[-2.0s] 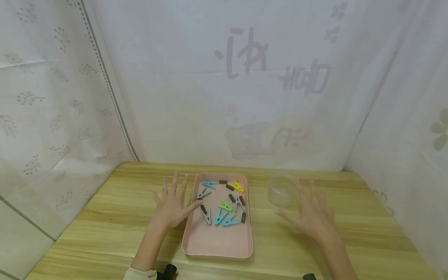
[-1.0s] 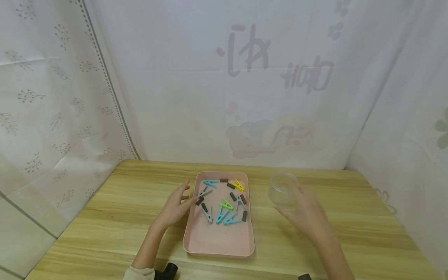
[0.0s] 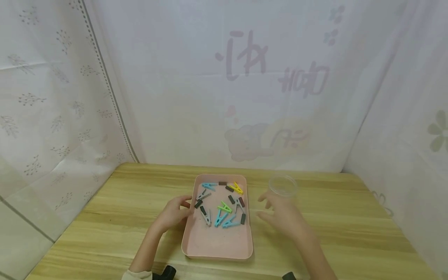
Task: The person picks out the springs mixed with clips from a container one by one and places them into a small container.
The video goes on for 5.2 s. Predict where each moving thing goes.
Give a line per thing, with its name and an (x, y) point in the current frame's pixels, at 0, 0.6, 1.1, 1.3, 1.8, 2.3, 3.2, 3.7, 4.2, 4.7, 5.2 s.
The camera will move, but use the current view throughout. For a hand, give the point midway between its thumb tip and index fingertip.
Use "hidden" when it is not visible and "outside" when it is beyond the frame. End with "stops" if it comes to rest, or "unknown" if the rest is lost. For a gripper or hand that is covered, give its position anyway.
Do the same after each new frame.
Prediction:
black coil spring: (243, 219) (243, 219) (243, 219) (243, 219) (243, 218) (243, 218) (242, 215) (242, 210) (243, 206) (243, 202) (246, 197)
right hand: (265, 209) (255, 214) (251, 220) (252, 221) (253, 220) (254, 221) (253, 218) (252, 214) (251, 209) (251, 204) (255, 200)

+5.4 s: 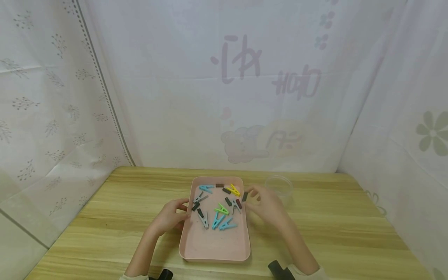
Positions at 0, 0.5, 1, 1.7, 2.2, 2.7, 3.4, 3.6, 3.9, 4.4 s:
black coil spring: (245, 197) (249, 193) (254, 190) (261, 186) (266, 185) (271, 183) (277, 184) (279, 184) (281, 183) (283, 184)
right hand: (254, 199) (258, 194) (263, 191) (269, 187) (275, 185) (280, 184) (285, 184) (287, 184) (289, 184) (292, 184)

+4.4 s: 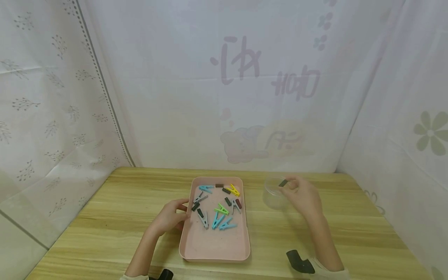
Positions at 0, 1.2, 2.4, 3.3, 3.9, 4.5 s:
black coil spring: (283, 184) (286, 185) (284, 192) (273, 190) stops
right hand: (291, 184) (295, 186) (295, 187) (292, 184) (286, 184) (282, 184)

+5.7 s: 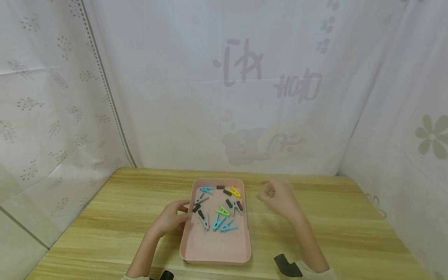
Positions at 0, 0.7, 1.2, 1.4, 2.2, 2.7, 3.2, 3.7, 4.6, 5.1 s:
right hand: (266, 191) (257, 193) (251, 197) (250, 198) (249, 203) (248, 205) (248, 206) (247, 206) (248, 204) (249, 202)

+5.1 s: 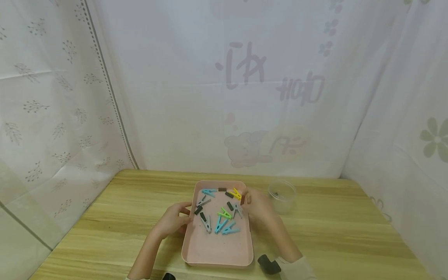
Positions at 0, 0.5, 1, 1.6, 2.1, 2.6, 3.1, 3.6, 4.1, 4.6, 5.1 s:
dark brown coil spring: (243, 200) (243, 199) (243, 198) (246, 194) (248, 192) (250, 190) (252, 189) (255, 188) (258, 186) (262, 186) (266, 185)
right hand: (250, 205) (251, 202) (251, 200) (253, 197) (255, 196) (258, 193) (261, 192) (263, 191) (267, 189) (270, 189) (273, 187)

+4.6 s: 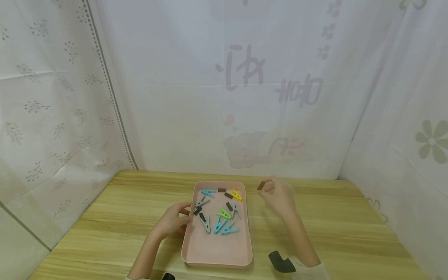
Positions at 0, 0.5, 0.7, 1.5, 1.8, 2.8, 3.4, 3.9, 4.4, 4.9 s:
dark brown coil spring: (261, 186) (265, 185) (266, 184) (271, 184) (274, 184) (280, 184) (283, 185) (284, 187) stops
right hand: (269, 189) (272, 187) (274, 187) (278, 187) (280, 186) (286, 187) (289, 189) (291, 190) stops

